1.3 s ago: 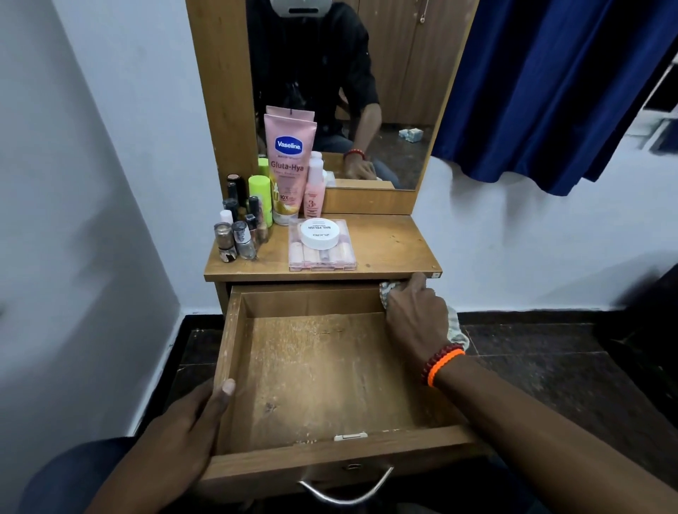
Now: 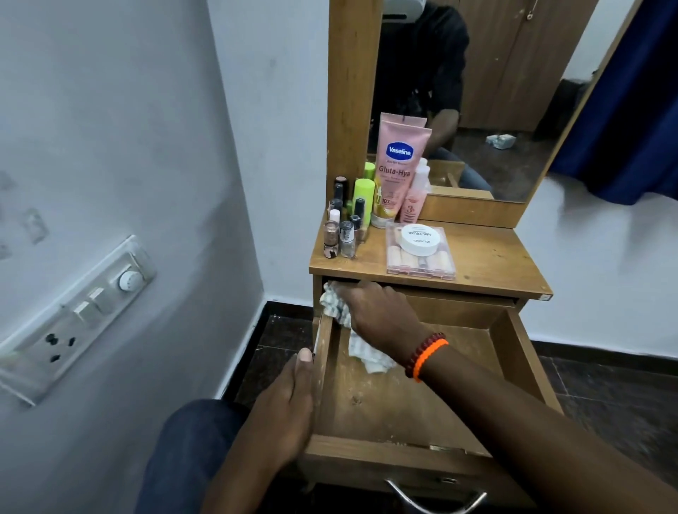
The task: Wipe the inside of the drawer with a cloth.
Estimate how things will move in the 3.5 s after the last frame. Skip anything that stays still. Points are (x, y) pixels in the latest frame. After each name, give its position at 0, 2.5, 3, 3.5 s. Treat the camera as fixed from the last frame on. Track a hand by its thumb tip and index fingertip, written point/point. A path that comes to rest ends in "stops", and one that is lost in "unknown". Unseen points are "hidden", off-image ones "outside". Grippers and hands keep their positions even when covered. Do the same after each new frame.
green and white checked cloth: (358, 334) hidden hidden (471, 433)

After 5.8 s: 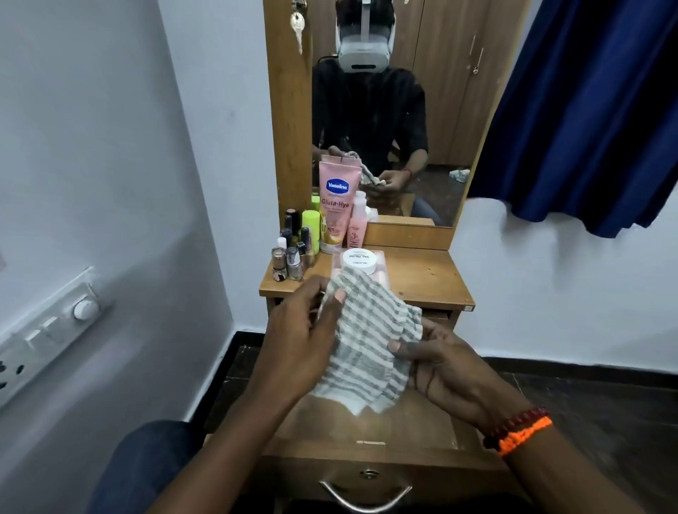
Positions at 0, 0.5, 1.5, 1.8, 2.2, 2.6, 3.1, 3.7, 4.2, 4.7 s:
green and white checked cloth: (363, 341) (333, 335) (349, 400) (327, 384) (318, 389) (321, 388) (322, 383) (338, 374) (323, 384) (348, 382)
left hand: (343, 289)/(352, 290) (407, 323)/(401, 333) (268, 372)/(271, 350) (270, 367)/(271, 350) (268, 367)/(273, 351) (273, 364)/(273, 349) (271, 365)/(271, 346) (265, 370)/(276, 366) (268, 370)/(275, 371) (265, 376)/(273, 362)
right hand: (386, 350)/(376, 323) (388, 295)/(355, 310) (332, 358)/(358, 342) (293, 369)/(317, 351) (288, 371)/(292, 339) (288, 368)/(294, 334) (301, 410)/(282, 378) (286, 385)/(288, 385) (294, 428)/(305, 449) (342, 423)/(333, 443)

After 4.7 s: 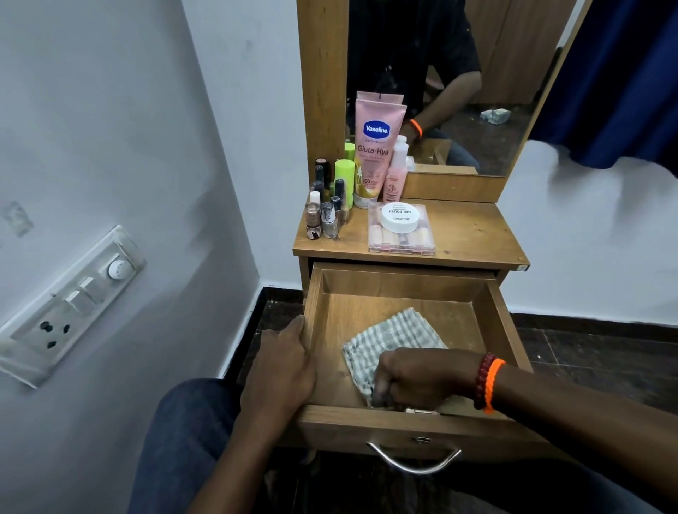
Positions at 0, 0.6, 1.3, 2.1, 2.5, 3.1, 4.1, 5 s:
green and white checked cloth: (390, 344) (365, 335) (362, 341) (382, 353) (372, 338) (347, 344) (348, 328) (384, 334)
left hand: (306, 338)/(312, 324) (307, 332)/(320, 336) (288, 337)/(295, 314) (275, 330)/(268, 298) (277, 332)/(272, 301) (280, 334)/(276, 302) (372, 364)/(355, 314) (320, 321)/(320, 298)
right hand: (385, 384)/(377, 403) (349, 374)/(324, 381) (329, 381)/(325, 363) (416, 381)/(407, 386) (335, 388)/(341, 375) (330, 386)/(322, 397) (369, 335)/(356, 302) (391, 323)/(428, 304)

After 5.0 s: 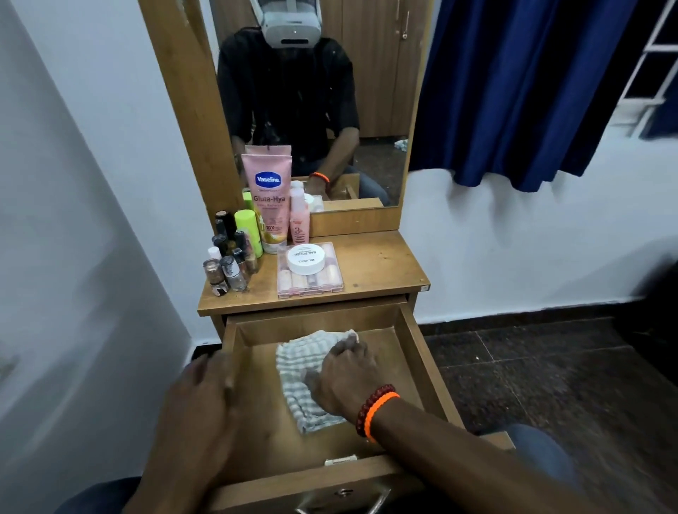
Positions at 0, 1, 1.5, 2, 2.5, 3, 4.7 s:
green and white checked cloth: (309, 379) (348, 378) (323, 379) (332, 366) (340, 377) (355, 406) (316, 420)
right hand: (313, 366)/(350, 338) (336, 372)/(375, 356) (313, 379)/(354, 332) (321, 362)/(371, 327) (333, 362)/(373, 358) (376, 392)/(381, 388) (345, 444)/(355, 440)

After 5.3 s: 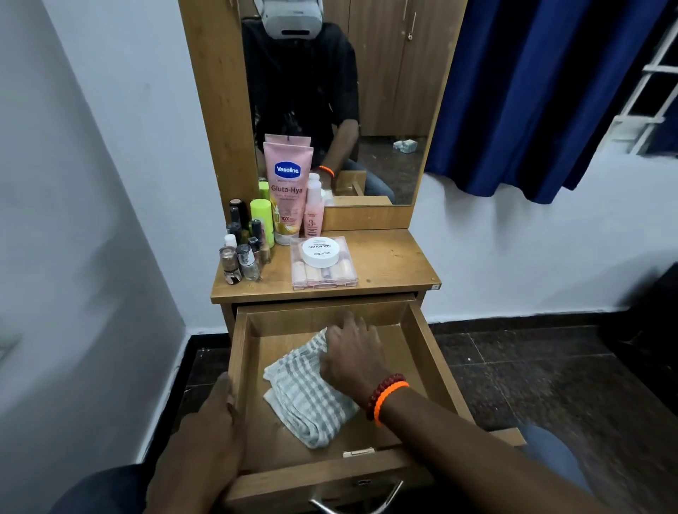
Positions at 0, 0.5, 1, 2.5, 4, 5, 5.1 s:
green and white checked cloth: (307, 390) (302, 388) (350, 371) hidden (417, 309) (411, 250) (411, 252)
right hand: (328, 348)/(337, 344) (323, 348)/(342, 344) (380, 352)/(388, 349) unknown

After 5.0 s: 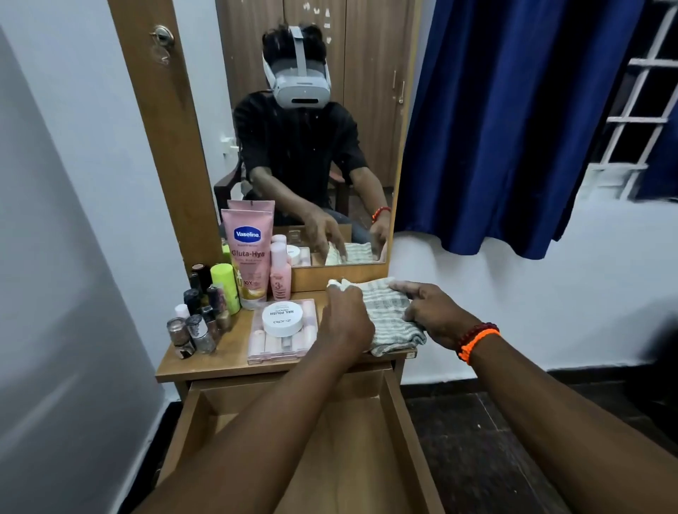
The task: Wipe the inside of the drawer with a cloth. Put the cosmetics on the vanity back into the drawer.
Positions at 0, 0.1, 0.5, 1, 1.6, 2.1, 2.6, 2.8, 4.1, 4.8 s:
clear pink cosmetics case with round white jar: (283, 329) (283, 329) (283, 329) (283, 341) (285, 438) (329, 446) (335, 440) (331, 443) (328, 451) (328, 451)
silver glitter nail polish bottle: (201, 335) (201, 335) (201, 335) (201, 335) (201, 335) (201, 335) (201, 335) (201, 335) (212, 358) (229, 408)
left hand: (357, 314)/(359, 301) (351, 314)/(355, 306) (300, 346)/(299, 384) (262, 360)/(277, 380) (270, 492)/(276, 480) (331, 479)/(339, 463) (340, 466)/(341, 446) (338, 460)/(337, 450) (182, 369)/(173, 354) (205, 401)/(213, 401)
right hand: (414, 321)/(391, 292) (408, 318)/(388, 296) (305, 296)/(312, 301) (295, 317)/(301, 325) (299, 400)/(295, 389) (353, 436)/(349, 436) (344, 429)/(344, 424) (337, 430)/(342, 423) (199, 355)/(204, 347) (227, 405)/(228, 418)

